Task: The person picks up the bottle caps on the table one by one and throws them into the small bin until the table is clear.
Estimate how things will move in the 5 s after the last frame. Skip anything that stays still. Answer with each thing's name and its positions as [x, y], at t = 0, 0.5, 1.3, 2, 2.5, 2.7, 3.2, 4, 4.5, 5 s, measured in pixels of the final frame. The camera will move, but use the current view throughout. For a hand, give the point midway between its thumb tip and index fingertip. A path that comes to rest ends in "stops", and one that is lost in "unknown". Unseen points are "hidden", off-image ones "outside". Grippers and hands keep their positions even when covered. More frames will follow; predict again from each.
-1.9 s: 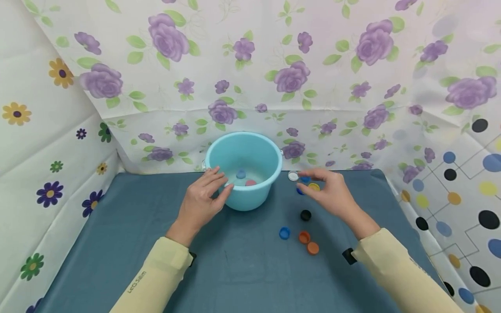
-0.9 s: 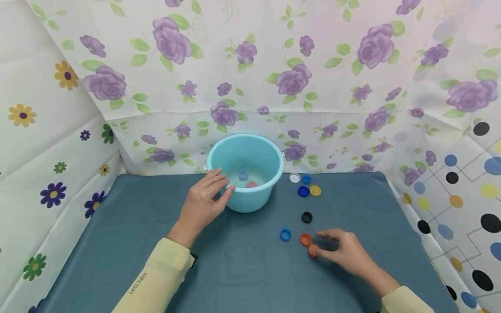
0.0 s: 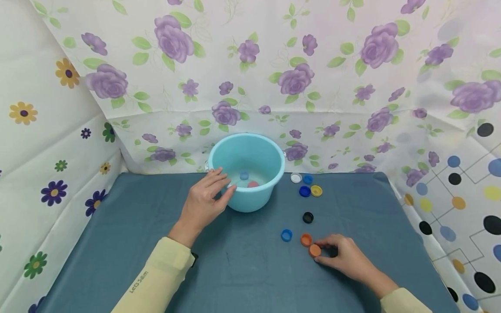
orange bottle cap: [315, 250] [314, 247] [312, 224] [298, 174] [290, 153] [284, 149] [265, 145] [246, 152] [244, 155] [244, 158]
right hand: [309, 249] [308, 246] [308, 224] [295, 177] [286, 157] [281, 152] [262, 148] [243, 155] [241, 158] [241, 160]

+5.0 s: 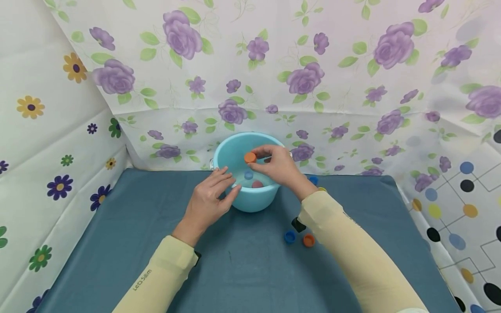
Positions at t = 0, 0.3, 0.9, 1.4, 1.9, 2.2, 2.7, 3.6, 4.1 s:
orange bottle cap: [250, 157] [251, 158] [248, 186] stops
right hand: [247, 159] [247, 160] [247, 159] [248, 158] [259, 153] [273, 157] [295, 180] [309, 226] [306, 238]

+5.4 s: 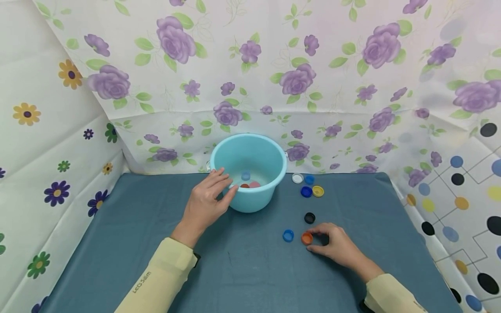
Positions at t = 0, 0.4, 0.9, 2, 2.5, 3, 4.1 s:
orange bottle cap: [307, 238] [307, 238] [308, 237] [305, 208] [301, 176] [295, 160] [262, 148]
right hand: [302, 238] [302, 237] [304, 236] [301, 208] [297, 178] [291, 163] [258, 151]

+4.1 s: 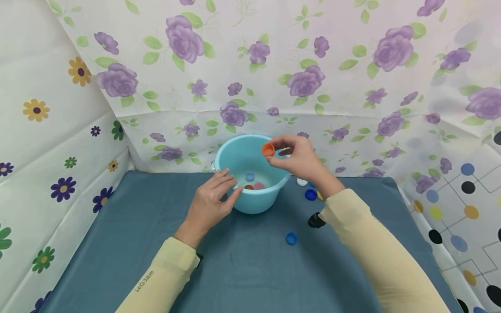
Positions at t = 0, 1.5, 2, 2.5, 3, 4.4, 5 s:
orange bottle cap: [268, 150] [250, 159] [250, 160] [247, 172] [243, 185] stops
right hand: [264, 153] [246, 163] [246, 163] [247, 161] [255, 158] [292, 196] [289, 227]

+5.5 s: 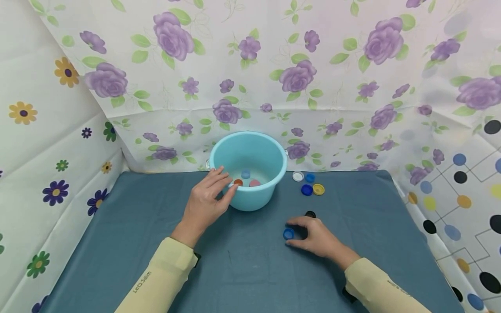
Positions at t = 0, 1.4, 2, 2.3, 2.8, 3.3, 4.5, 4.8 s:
blue bottle cap: [289, 234] [290, 230] [292, 219] [294, 205] [299, 183] [295, 163] [255, 151] [248, 157]
right hand: [283, 230] [285, 228] [288, 217] [290, 205] [294, 184] [291, 165] [251, 153] [245, 159]

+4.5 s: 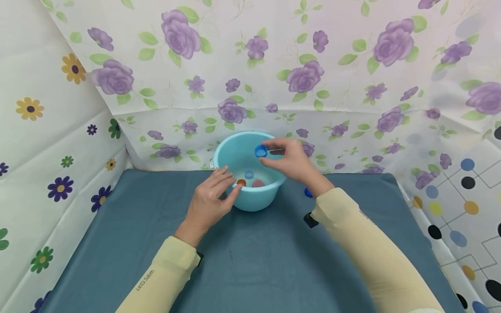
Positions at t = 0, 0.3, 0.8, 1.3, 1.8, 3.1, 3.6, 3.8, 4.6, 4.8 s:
blue bottle cap: [261, 151] [253, 158] [253, 161] hidden hidden hidden hidden hidden hidden hidden
right hand: [257, 153] [250, 159] [249, 161] [249, 162] [249, 162] [310, 172] [316, 194] [314, 202] [311, 213] [311, 214]

